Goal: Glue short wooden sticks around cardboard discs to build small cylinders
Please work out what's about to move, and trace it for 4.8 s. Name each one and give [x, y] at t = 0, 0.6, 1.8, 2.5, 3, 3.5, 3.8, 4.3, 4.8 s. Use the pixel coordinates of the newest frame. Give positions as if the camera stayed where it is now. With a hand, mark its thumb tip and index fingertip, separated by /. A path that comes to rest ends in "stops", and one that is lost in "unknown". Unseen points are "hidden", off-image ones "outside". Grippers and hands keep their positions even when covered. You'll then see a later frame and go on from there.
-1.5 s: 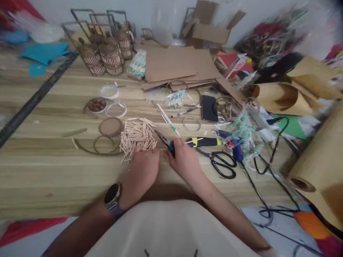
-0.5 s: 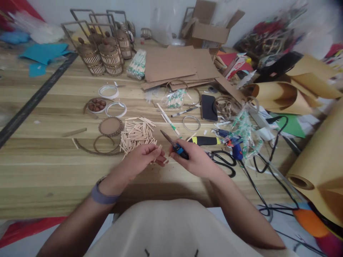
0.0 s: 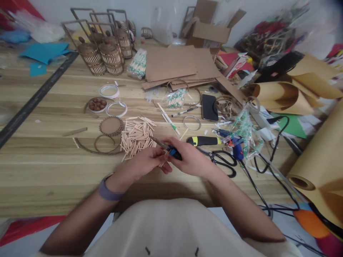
blue-handled pliers: [171, 150] [170, 147] hidden [181, 165] [181, 165] [180, 165] [180, 165] [180, 161] [179, 146]
long wooden stick: [183, 135] [165, 133] [180, 146] [180, 147] [181, 147] [180, 147] [180, 148] [181, 145] [165, 149]
left hand: [174, 158]/[168, 165] [171, 149]/[169, 154] [176, 163]/[175, 172] [176, 163]/[174, 173] [174, 164]/[172, 174] [172, 161]/[171, 173] [171, 160]/[169, 174] [172, 156]/[169, 168] [162, 151]/[158, 163]
right hand: [168, 156]/[158, 143] [162, 158]/[164, 138] unknown

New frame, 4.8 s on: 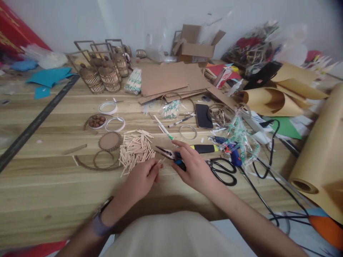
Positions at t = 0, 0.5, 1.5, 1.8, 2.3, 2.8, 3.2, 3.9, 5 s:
blue-handled pliers: [176, 157] [174, 157] [179, 157] [174, 162] [177, 158] [171, 161] [173, 169] [183, 171] [180, 174]
long wooden stick: [162, 161] [164, 163] [165, 169] [165, 172] [162, 157] [165, 151] [165, 150] [163, 151] [174, 161]
short wooden stick: hidden hidden hidden hidden hidden hidden [162, 157] [157, 156] [165, 167]
left hand: [160, 163]/[157, 176] [156, 166]/[158, 170] [163, 157]/[160, 167] [173, 165]/[169, 173] [167, 159]/[166, 166] [170, 161]/[169, 167] [170, 160]/[167, 168] [165, 158]/[166, 166] [171, 168]/[171, 184]
right hand: [172, 161]/[172, 158] [170, 161]/[174, 160] [171, 160]/[173, 162] [171, 167]/[164, 159] [165, 165]/[166, 150] [162, 172]/[165, 153] [172, 166]/[167, 171] [182, 186]/[175, 177] [181, 189]/[173, 185]

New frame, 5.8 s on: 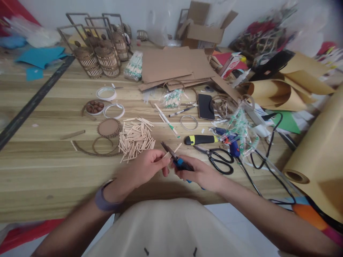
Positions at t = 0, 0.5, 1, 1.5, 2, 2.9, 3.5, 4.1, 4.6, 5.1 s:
blue-handled pliers: [180, 163] [179, 163] [179, 164] [197, 149] [174, 150] [171, 144] [175, 151] [176, 148] [182, 143] [189, 141]
long wooden stick: [176, 151] [175, 150] [176, 149] [166, 145] [165, 153] [165, 156] [166, 159] [162, 153] hidden hidden
short wooden stick: [166, 156] [165, 155] [165, 154] [158, 149] hidden hidden hidden [158, 144] hidden hidden
left hand: [172, 157]/[166, 174] [170, 156]/[163, 173] [171, 155]/[161, 171] [161, 150]/[155, 164] [159, 154]/[159, 159] [158, 150]/[159, 156] [166, 146]/[162, 155] [171, 145]/[168, 154] [145, 139]/[145, 145] [139, 141]/[139, 138]
right hand: [179, 175]/[177, 172] [179, 176]/[175, 172] [178, 177]/[175, 172] [188, 154]/[189, 153] [171, 151]/[174, 151] [170, 147]/[172, 147] [171, 155]/[172, 158] [162, 158]/[166, 144] [166, 150]/[170, 139] [177, 142]/[178, 135]

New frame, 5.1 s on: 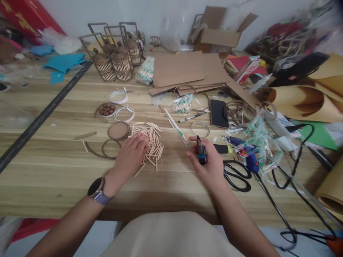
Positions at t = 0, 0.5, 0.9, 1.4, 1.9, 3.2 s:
blue-handled pliers: [201, 151] [216, 146] [217, 148] [218, 151] [215, 146] [290, 141]
left hand: [147, 146]/[147, 142] [154, 162]/[157, 139] [159, 171]/[164, 153] [158, 165]/[162, 148] [161, 173]/[164, 151] [157, 168]/[160, 151]
right hand: [187, 151]/[189, 144] [207, 139]/[207, 142] [210, 140]/[211, 142] [213, 139]/[214, 140] [207, 140]/[207, 141] [272, 145]/[275, 134]

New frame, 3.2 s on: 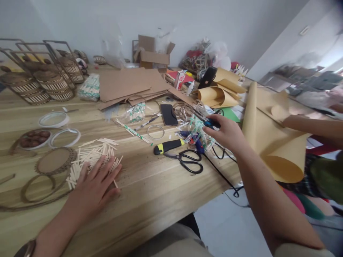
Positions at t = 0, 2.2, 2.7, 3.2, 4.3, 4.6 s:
blue-handled pliers: [210, 123] [145, 164] stops
bunch of clear and green plastic wrappers: [198, 133] hidden [242, 99] [191, 188] hidden hidden
left hand: [118, 186]/[120, 166] [116, 185]/[119, 168] [113, 183]/[118, 164] [164, 174]/[162, 140] [158, 182]/[165, 170] [159, 187]/[166, 181]

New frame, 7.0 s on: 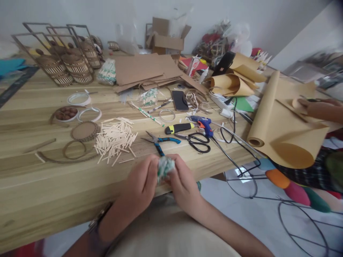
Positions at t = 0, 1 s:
bunch of clear and green plastic wrappers: [165, 167] [177, 175]
right hand: [167, 162]/[163, 170] [184, 167]/[174, 164]

